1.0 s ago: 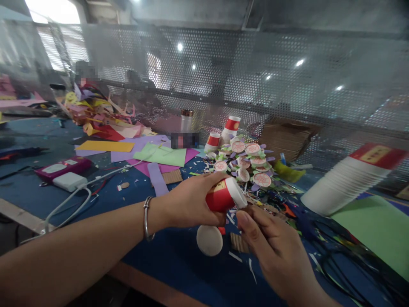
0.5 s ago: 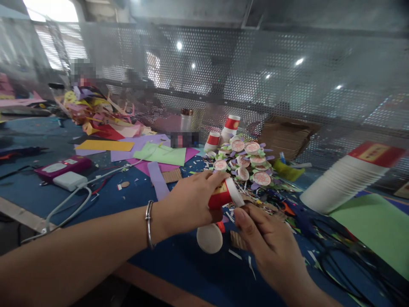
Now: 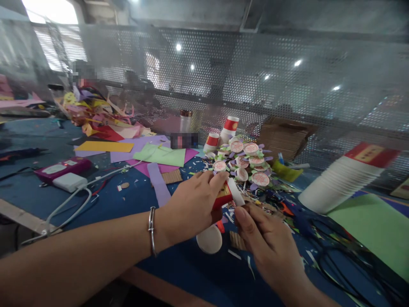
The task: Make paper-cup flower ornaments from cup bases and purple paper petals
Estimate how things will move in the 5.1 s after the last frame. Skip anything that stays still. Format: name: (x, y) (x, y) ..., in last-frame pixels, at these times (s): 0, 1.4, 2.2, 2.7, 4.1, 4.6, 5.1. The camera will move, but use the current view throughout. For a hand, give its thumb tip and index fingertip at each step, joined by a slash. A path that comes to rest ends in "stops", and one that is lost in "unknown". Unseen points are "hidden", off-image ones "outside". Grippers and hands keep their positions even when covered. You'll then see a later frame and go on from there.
red and white paper cup: (224, 195) (224, 197) (223, 197) (229, 196) (223, 190) (222, 183) (231, 186)
small metal thread snips: hidden hidden hidden hidden (245, 203) (247, 203) (273, 194)
left hand: (219, 206)/(227, 179) (225, 221)/(230, 195) (221, 216)/(226, 190) (238, 193)/(240, 190) (235, 215)/(232, 179) (233, 186)/(229, 153) (237, 188)/(218, 173)
right hand: (237, 210)/(241, 235) (238, 214)/(240, 233) (235, 210)/(240, 233) (247, 205)/(251, 228) (240, 209)/(246, 231) (236, 206)/(242, 215) (252, 195)/(261, 201)

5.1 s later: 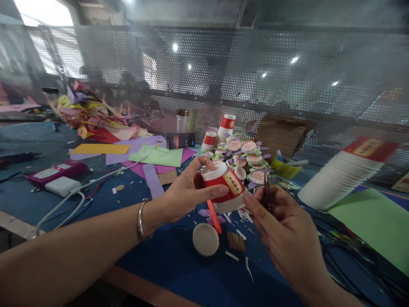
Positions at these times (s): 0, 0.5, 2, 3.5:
red and white paper cup: (224, 186) (237, 197) (243, 180) (245, 178)
small metal thread snips: (267, 193) (282, 188) (237, 204) (238, 202)
left hand: (230, 187)/(210, 172) (228, 205)/(224, 173) (233, 195)/(223, 188) (237, 200)/(229, 183)
right hand: (246, 194)/(255, 200) (257, 188)/(267, 191) (235, 199)/(238, 224) (235, 203)/(245, 229)

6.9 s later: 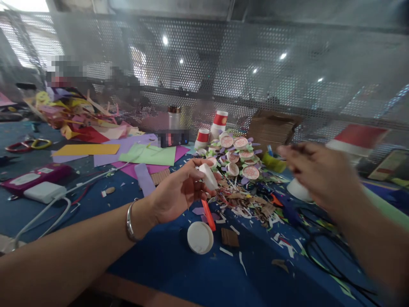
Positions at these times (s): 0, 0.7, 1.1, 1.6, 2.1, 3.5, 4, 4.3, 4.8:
white paper cup base: (208, 177) (197, 168) (204, 175) (214, 188) (216, 194) (217, 197) (217, 200) stops
small metal thread snips: hidden (221, 221) (234, 206) (244, 199) (242, 201) (241, 203) (236, 205) (236, 205) (241, 197)
left hand: (205, 176)/(210, 166) (200, 173)/(200, 161) (208, 185)/(208, 164) (217, 206)/(221, 178) (220, 214)/(226, 184) (222, 212)/(218, 194) (223, 214)/(217, 199) (221, 218)/(223, 197) (225, 209)/(226, 195)

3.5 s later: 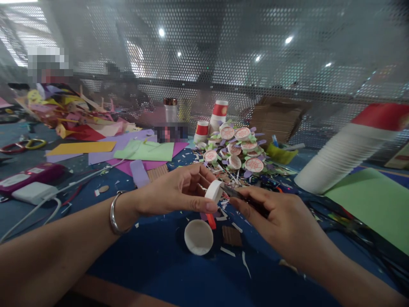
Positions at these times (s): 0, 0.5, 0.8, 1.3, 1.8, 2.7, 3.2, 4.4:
white paper cup base: (214, 193) (213, 196) (211, 199) (214, 199) (214, 204) (214, 212) (213, 214) (214, 195)
small metal thread snips: (243, 199) (237, 200) (237, 201) (242, 191) (240, 196) (234, 192) (237, 196) (237, 188)
left hand: (219, 210)/(216, 188) (220, 212)/(214, 195) (218, 217)/(221, 192) (223, 206)/(224, 189) (221, 212)/(222, 194) (226, 216)/(221, 197) (223, 208)/(217, 199) (227, 192)/(217, 178)
right hand: (233, 198)/(238, 212) (231, 201)/(232, 214) (231, 202)/(235, 217) (229, 195)/(229, 197) (225, 199)/(226, 202) (221, 201)/(225, 206) (222, 202)/(223, 207) (236, 189)/(231, 199)

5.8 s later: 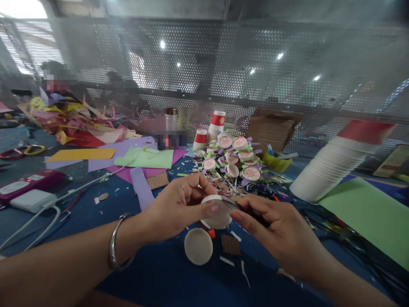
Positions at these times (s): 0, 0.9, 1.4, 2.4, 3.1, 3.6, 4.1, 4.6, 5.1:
white paper cup base: (216, 211) (214, 214) (209, 211) (204, 255) (208, 229) (208, 214) (207, 219) (211, 220) (212, 217)
small metal thread snips: (235, 205) (232, 204) (235, 191) (231, 236) (238, 211) (230, 202) stops
left hand: (226, 206)/(213, 200) (226, 201)/(213, 202) (220, 200)/(210, 203) (226, 249)/(223, 240) (224, 220)/(218, 216) (221, 200)/(212, 197) (221, 203)/(209, 199) (221, 204)/(211, 198) (219, 200)/(210, 195)
right hand: (229, 210)/(237, 226) (227, 208)/(230, 224) (231, 200)/(238, 216) (226, 254)/(230, 253) (224, 215)/(228, 221) (227, 211)/(227, 215) (225, 213)/(234, 234) (227, 215)/(235, 234) (229, 209)/(237, 231)

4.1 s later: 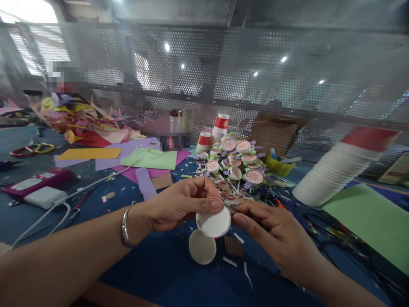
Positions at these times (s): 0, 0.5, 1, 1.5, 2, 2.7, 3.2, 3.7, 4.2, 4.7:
white paper cup base: (213, 219) (217, 221) (218, 218) (212, 215) (219, 210) (226, 213) (219, 207) (222, 201) (226, 203) (230, 201)
small metal thread snips: (234, 206) (236, 207) (237, 206) (237, 195) (239, 203) (246, 203) (244, 199) (246, 198) (247, 200) (252, 204)
left hand: (227, 204)/(216, 200) (228, 205)/(218, 199) (226, 201)/(216, 197) (225, 207)/(219, 199) (230, 222)/(226, 207) (228, 200)/(228, 207) (224, 230)/(229, 193) (228, 226)/(221, 190) (235, 227)/(227, 190) (237, 226)/(231, 196)
right hand: (231, 215)/(239, 235) (233, 216)/(240, 235) (234, 211)/(242, 232) (237, 203)/(234, 215) (228, 210)/(228, 212) (233, 207)/(231, 212) (239, 205)/(233, 206) (237, 203)/(232, 203) (235, 207)/(228, 202) (231, 211)/(231, 210)

